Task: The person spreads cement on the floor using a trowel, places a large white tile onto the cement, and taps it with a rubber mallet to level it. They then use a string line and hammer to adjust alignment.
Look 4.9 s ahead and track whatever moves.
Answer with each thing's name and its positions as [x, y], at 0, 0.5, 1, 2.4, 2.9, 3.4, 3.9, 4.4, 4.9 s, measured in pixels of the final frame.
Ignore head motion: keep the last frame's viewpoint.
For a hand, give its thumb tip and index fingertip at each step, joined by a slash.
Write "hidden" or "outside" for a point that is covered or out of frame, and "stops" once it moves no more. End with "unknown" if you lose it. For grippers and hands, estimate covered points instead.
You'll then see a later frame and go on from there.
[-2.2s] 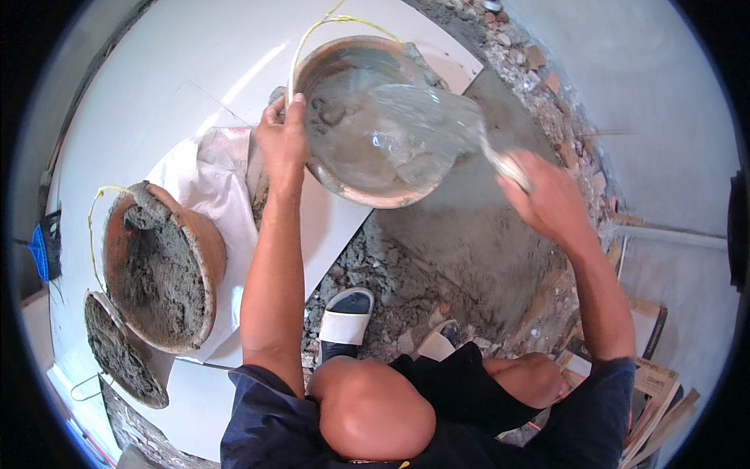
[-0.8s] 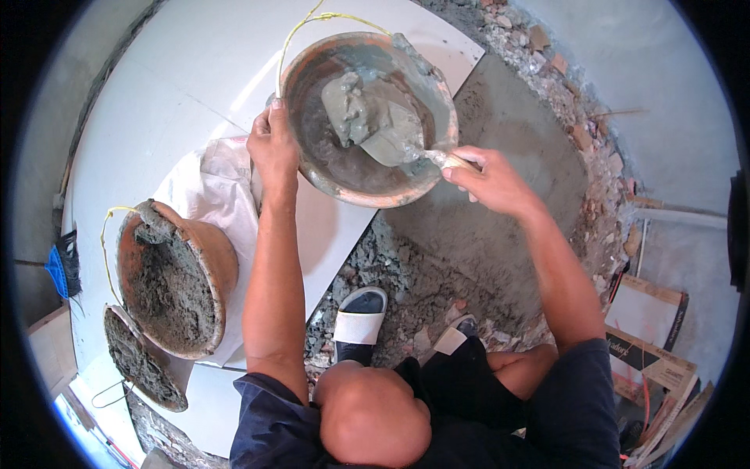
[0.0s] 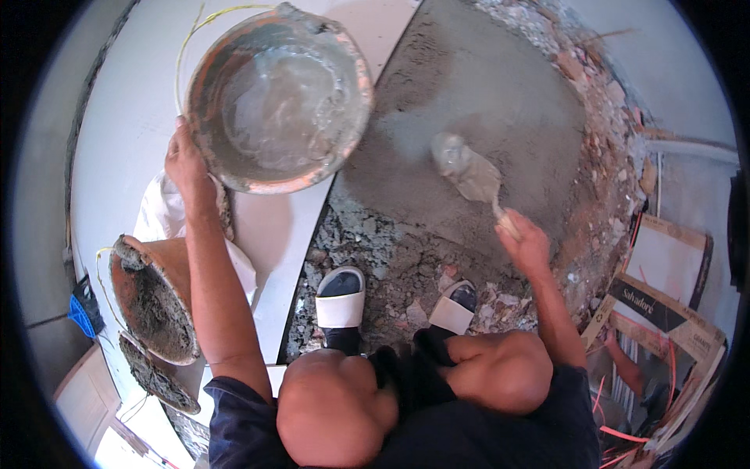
metal trowel with wooden handle: [483, 188] [459, 192] [541, 128] [566, 140] [465, 41] [424, 179] [513, 76] [508, 225] [452, 203]
left hand: [180, 120]/[197, 120] [175, 123]/[188, 122] [169, 133]/[182, 126] [154, 147]/[161, 148] [158, 148]/[170, 146] [164, 139]/[180, 135] [159, 139]/[149, 143] [179, 250]/[163, 238] [213, 206]/[198, 191]
right hand: [501, 230]/[509, 210] [484, 219]/[491, 206] [545, 151]/[550, 157] [567, 140]/[559, 152] [479, 49]/[476, 61] [459, 196]/[460, 188] [532, 88]/[537, 100] [535, 244]/[543, 245] [459, 256]/[466, 231]

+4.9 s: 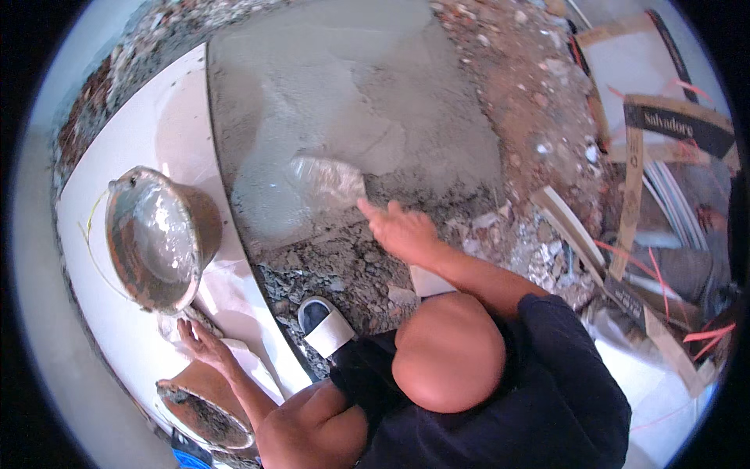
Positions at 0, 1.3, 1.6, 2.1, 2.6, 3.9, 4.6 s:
metal trowel with wooden handle: [342, 188] [439, 160] [411, 95] [396, 18] [296, 36] [315, 23] [264, 122]
left hand: [191, 325]/[179, 321] [196, 326]/[187, 321] [203, 325]/[192, 321] [215, 349]/[198, 346] [215, 341]/[204, 337] [220, 364]/[210, 359] [226, 372]/[216, 369]
right hand: [385, 226]/[377, 199] [455, 189]/[456, 175] [406, 101]/[420, 99] [376, 27]/[384, 21] [293, 44]/[299, 44] [316, 22]/[326, 31] [290, 126]/[299, 116]

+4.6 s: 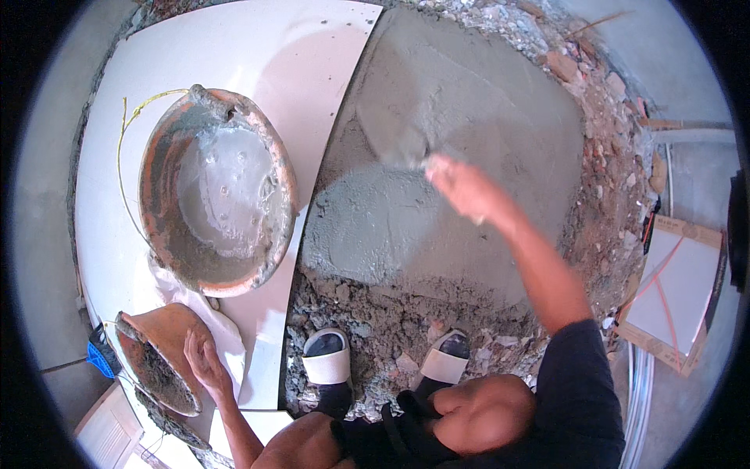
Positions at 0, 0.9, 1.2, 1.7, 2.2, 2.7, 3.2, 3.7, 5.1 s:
metal trowel with wooden handle: [404, 147] [411, 280] [512, 261] [507, 215] [487, 293] [154, 369] stops
large white tile: [252, 431] [252, 431] [252, 431] [252, 431] [252, 431] [252, 431] [252, 431] [252, 431] [256, 453]
left hand: [205, 346]/[194, 335] [219, 357]/[206, 345] [239, 348]/[228, 338] [305, 431]/[302, 429] [310, 404]/[307, 397] [319, 433]/[327, 432] [345, 442]/[353, 440] [335, 420]/[338, 420] outside/[350, 468]
right hand: [430, 174]/[435, 163] [445, 315]/[453, 296] [517, 317]/[529, 296] [533, 258]/[539, 245] [478, 308]/[488, 287] [161, 363]/[154, 350] [225, 351]/[232, 338] [311, 362]/[315, 349] [252, 401]/[257, 387]

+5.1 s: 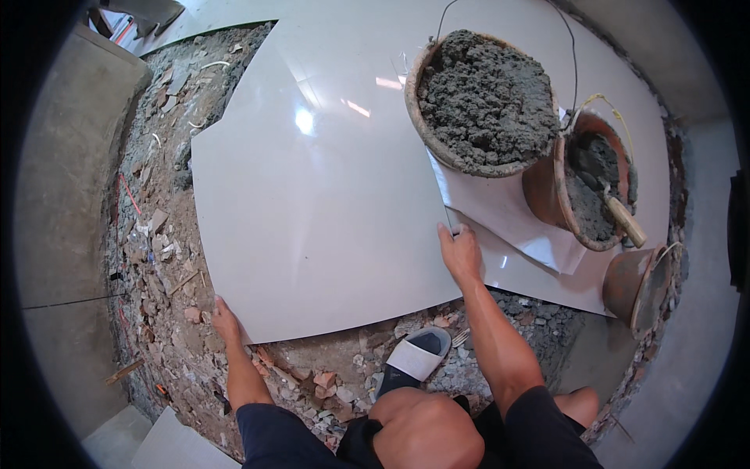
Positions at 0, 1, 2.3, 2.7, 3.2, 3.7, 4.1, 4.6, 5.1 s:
large white tile: [322, 199] [488, 224] [595, 407] [596, 388] [590, 381] [582, 375] [575, 374] [572, 369] [570, 366]
left hand: [218, 295]/[222, 306] [319, 257]/[325, 256] [620, 346]/[604, 341] [614, 315]/[605, 300] [605, 302]/[594, 285] [596, 311]/[586, 304] [568, 331]/[549, 336] [576, 336]/[568, 326] [584, 332]/[593, 304]
right hand: [442, 226]/[454, 233] [707, 254]/[642, 236] outside [530, 460]/[521, 455] [535, 457]/[525, 453] [535, 455]/[524, 450] [535, 455]/[523, 450] [531, 451]/[518, 447] [527, 447]/[514, 446]

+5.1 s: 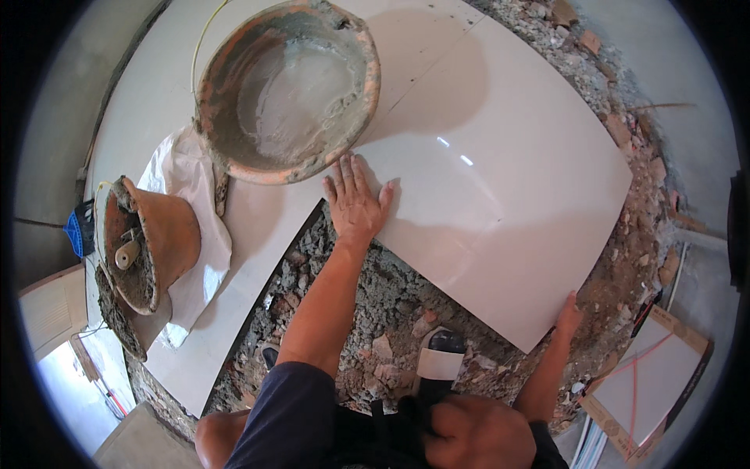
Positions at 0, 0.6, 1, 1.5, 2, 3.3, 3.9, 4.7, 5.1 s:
large white tile: [486, 182] [477, 164] [498, 176] [505, 208] [503, 210] [492, 169] [493, 180] [533, 198] [537, 189]
rubber mallet: [220, 188] [220, 188] [220, 188] [220, 188] [220, 188] [220, 188] [231, 154] [587, 278] [680, 276]
left hand: [390, 185]/[351, 158] [385, 194]/[344, 168] [425, 159]/[393, 124] [405, 141]/[373, 111] [302, 242]/[286, 212] [261, 319]/[254, 308] [247, 180]/[233, 180] [469, 321]/[454, 290] [492, 209]/[487, 161]
right hand: [572, 292]/[564, 298] [467, 133]/[498, 115] [465, 140]/[496, 118] [436, 279]/[458, 254] [480, 377]/[478, 382] [488, 273]/[511, 254] [463, 299]/[489, 276] [522, 287]/[506, 275] [616, 288]/[615, 275]

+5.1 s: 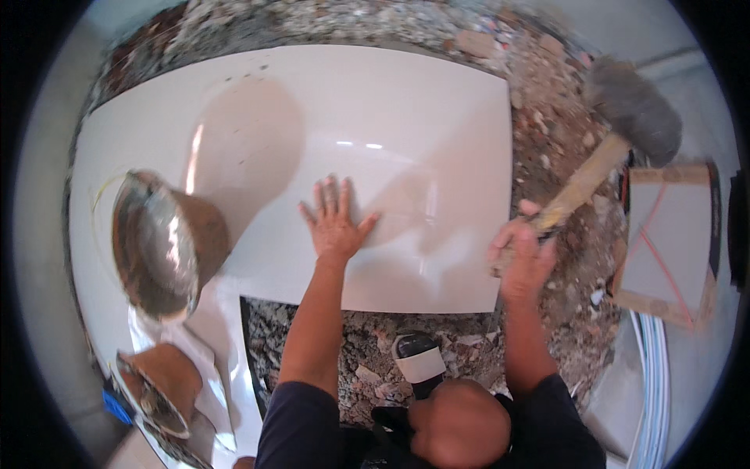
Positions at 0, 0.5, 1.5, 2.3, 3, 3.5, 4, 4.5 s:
large white tile: [393, 176] [400, 169] [351, 170] [345, 170] [342, 170] [340, 171] [328, 198] [321, 204]
rubber mallet: [592, 170] [439, 168] [356, 90] [374, 32] [376, 67] [314, 121] [354, 169] [316, 181]
left hand: [376, 214]/[344, 178] [372, 221]/[339, 184] [301, 177]/[257, 175] [303, 179]/[256, 178] unknown
right hand: [523, 225]/[520, 207] [437, 224]/[449, 217] [382, 137]/[396, 137] [380, 103]/[388, 112] [388, 135]/[401, 141] [353, 168]/[371, 162] [392, 222]/[404, 218] [354, 230]/[363, 219]

